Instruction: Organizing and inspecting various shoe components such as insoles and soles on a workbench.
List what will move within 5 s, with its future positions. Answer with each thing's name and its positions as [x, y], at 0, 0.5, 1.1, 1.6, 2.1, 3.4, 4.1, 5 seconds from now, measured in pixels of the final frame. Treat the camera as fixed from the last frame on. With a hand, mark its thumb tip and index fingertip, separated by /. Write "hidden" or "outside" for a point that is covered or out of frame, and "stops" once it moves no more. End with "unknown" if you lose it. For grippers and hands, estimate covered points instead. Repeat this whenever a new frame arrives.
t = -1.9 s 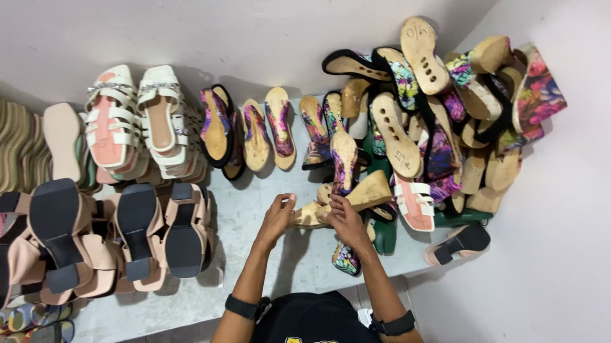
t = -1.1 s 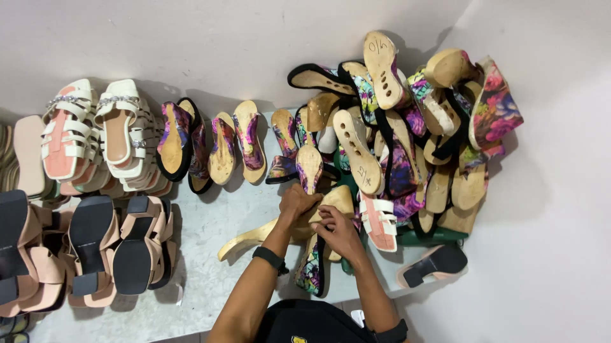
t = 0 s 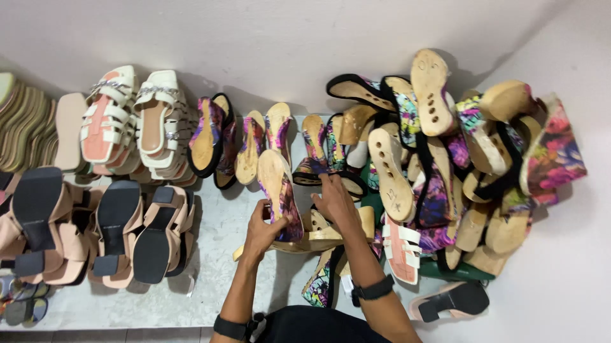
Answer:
pink floral wooden wedge sole: [280, 193] [265, 211] [252, 223] [264, 230] [262, 232] [168, 270] [169, 274] [220, 237]
black-trimmed multicolour floral wedge sole: [315, 175] [306, 176] [319, 173] [289, 214] [289, 265] [235, 269] [232, 251] [234, 186]
left hand: [289, 216]/[276, 205] [265, 225]/[272, 209] [249, 224]/[263, 215] [273, 239]/[268, 215] [284, 258]/[273, 227] [131, 254]/[199, 237] [133, 295]/[186, 241] [237, 211]/[235, 197]
right hand: [313, 196]/[323, 176] [309, 172]/[308, 152] [303, 185]/[334, 153] [264, 229]/[314, 185] [283, 257]/[304, 209] [280, 274]/[277, 234] [264, 235]/[255, 216] [242, 220]/[254, 198]

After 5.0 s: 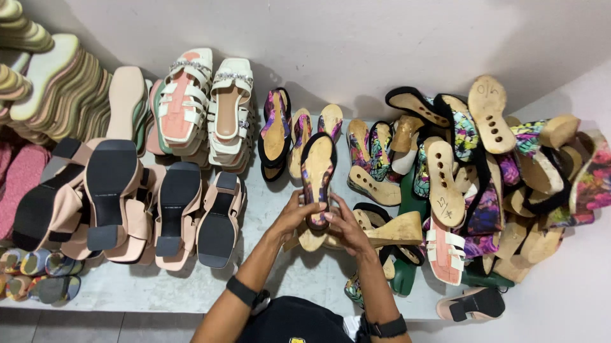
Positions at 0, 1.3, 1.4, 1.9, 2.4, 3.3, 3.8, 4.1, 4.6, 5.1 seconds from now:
pink floral wooden wedge sole: [313, 229] [313, 168] [313, 167] [307, 161] [306, 162] [305, 161] [304, 160] [304, 160] [301, 155] [299, 154]
black-trimmed multicolour floral wedge sole: [318, 181] [318, 124] [318, 123] [313, 119] [310, 120] [312, 117] [312, 118] [310, 116] [311, 112] [315, 112]
left hand: [322, 206]/[309, 192] [308, 169]/[304, 163] [308, 167]/[304, 161] [303, 163]/[299, 155] [300, 163]/[296, 158] [303, 168]/[295, 160] [304, 162]/[299, 158] stops
right hand: [327, 214]/[329, 194] [325, 142]/[324, 132] [324, 140]/[324, 132] [316, 135]/[319, 131] [314, 136]/[320, 132] [316, 136]/[320, 136] [315, 136]/[323, 136] [314, 134]/[324, 135] [299, 147]/[322, 119] [305, 142]/[320, 130]

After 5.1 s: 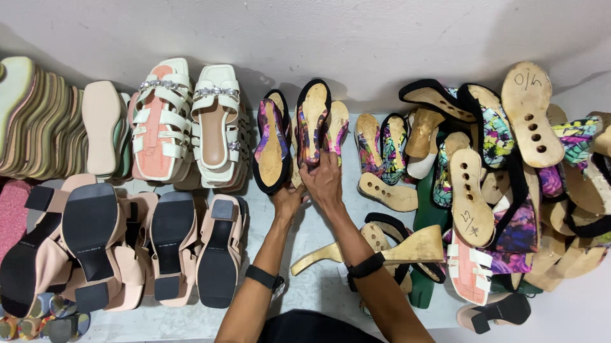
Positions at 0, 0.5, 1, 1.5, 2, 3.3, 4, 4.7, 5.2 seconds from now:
pink floral wooden wedge sole: [298, 171] [297, 172] [310, 178] stops
pale wooden wedge sole marked 57: [471, 197] [471, 197] [471, 197] [471, 197] [471, 197] [483, 204] [447, 255] [418, 283] [391, 309]
black-trimmed purple floral wedge sole: [516, 214] [516, 214] [516, 214] [516, 214] [516, 214] [535, 224] [519, 224] [430, 241] [396, 240]
left hand: [303, 184]/[295, 172] [303, 185]/[293, 172] [302, 195]/[282, 185] [315, 253]/[309, 253] [343, 273]/[337, 267] [486, 216]/[445, 193] [453, 261]/[432, 237] [413, 263]/[393, 244] [406, 275]/[375, 245]
right hand: [303, 166]/[320, 150] [299, 166]/[326, 140] [316, 200]/[338, 174] [356, 270]/[366, 249] [389, 301]/[405, 284] [547, 264]/[580, 262] [539, 271]/[559, 263] [447, 304]/[471, 289] [400, 322]/[429, 307]

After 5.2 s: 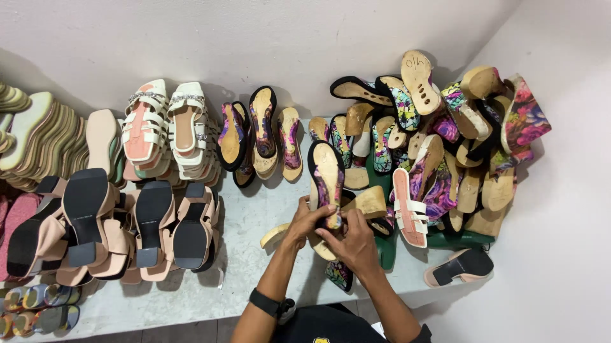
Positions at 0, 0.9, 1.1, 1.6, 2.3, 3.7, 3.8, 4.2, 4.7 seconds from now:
pale wooden wedge sole marked 57: [320, 233] [300, 247] [291, 227] [275, 234] [309, 190] [290, 100] stops
black-trimmed purple floral wedge sole: [326, 186] [302, 191] [321, 213] [321, 253] [331, 235] [298, 126] stops
left hand: [331, 207]/[314, 198] [302, 213]/[304, 206] [307, 244]/[300, 203] [305, 275]/[316, 208] [316, 229]/[292, 177] [302, 154]/[295, 150] [300, 152]/[294, 144] [298, 149]/[293, 140] [300, 150]/[289, 142]
right hand: [318, 230]/[343, 218] [303, 231]/[321, 209] [331, 232]/[324, 198] [330, 276]/[325, 216] [324, 253]/[332, 205] [302, 123]/[299, 119] [301, 124]/[298, 123] [299, 124]/[295, 127] [298, 120]/[305, 124]

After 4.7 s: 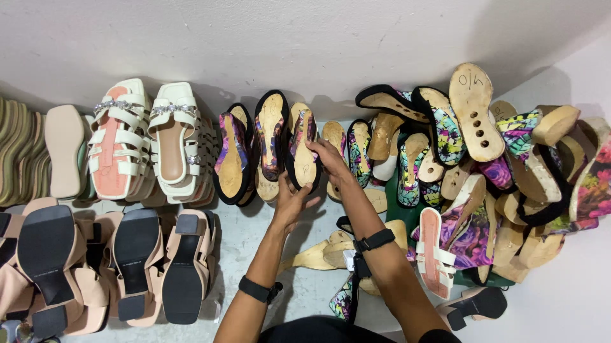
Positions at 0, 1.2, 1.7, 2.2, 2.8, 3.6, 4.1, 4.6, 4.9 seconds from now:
plain wooden wedge sole: [396, 234] [355, 242] [365, 250] [359, 249] [316, 284] [265, 314] [269, 314] [283, 289] [295, 283]
plain wooden wedge sole: [315, 257] [315, 257] [315, 257] [315, 257] [315, 257] [305, 255] [337, 242] [324, 324] outside
left hand: [309, 185]/[295, 170] [296, 270]/[282, 252] [278, 281]/[276, 265] [283, 291]/[271, 266] [328, 313]/[314, 269] [274, 328]/[266, 303] [278, 320]/[272, 293] [277, 290]/[284, 280] [265, 304]/[302, 295]
right hand: [308, 143]/[315, 141] [347, 279]/[348, 238] [349, 301]/[366, 268] [350, 249]/[342, 234] [316, 291]/[331, 258] [308, 268]/[304, 259] [334, 259]/[345, 249] outside/[322, 329] outside

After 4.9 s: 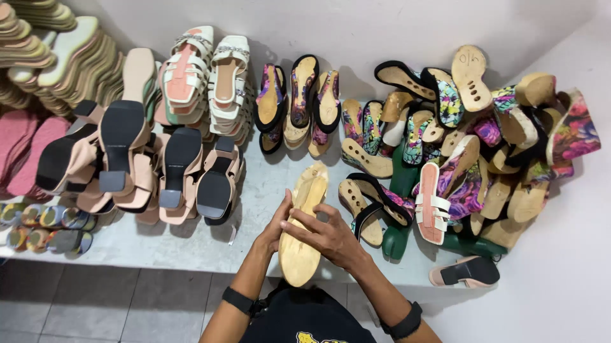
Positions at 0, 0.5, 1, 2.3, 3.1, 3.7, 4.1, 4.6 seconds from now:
plain wooden wedge sole: [311, 183] [328, 207] [325, 216] [276, 168] [258, 160] [256, 153] [261, 155] [266, 155]
plain wooden wedge sole: [302, 238] [308, 265] [319, 277] [280, 222] [263, 195] [259, 195] [262, 194] [266, 192]
left hand: [286, 191]/[315, 198] [297, 224]/[320, 226] [314, 244]/[316, 227] [268, 190]/[287, 193] [269, 210]/[262, 191] [267, 210]/[258, 190] [267, 214]/[247, 198] [269, 210]/[259, 196]
right hand: [302, 238]/[283, 224] [326, 271]/[298, 259] [331, 261]/[338, 234] [278, 218]/[288, 201] [263, 194]/[267, 188] [259, 196]/[265, 188] [259, 197]/[275, 188] [264, 192]/[270, 182]

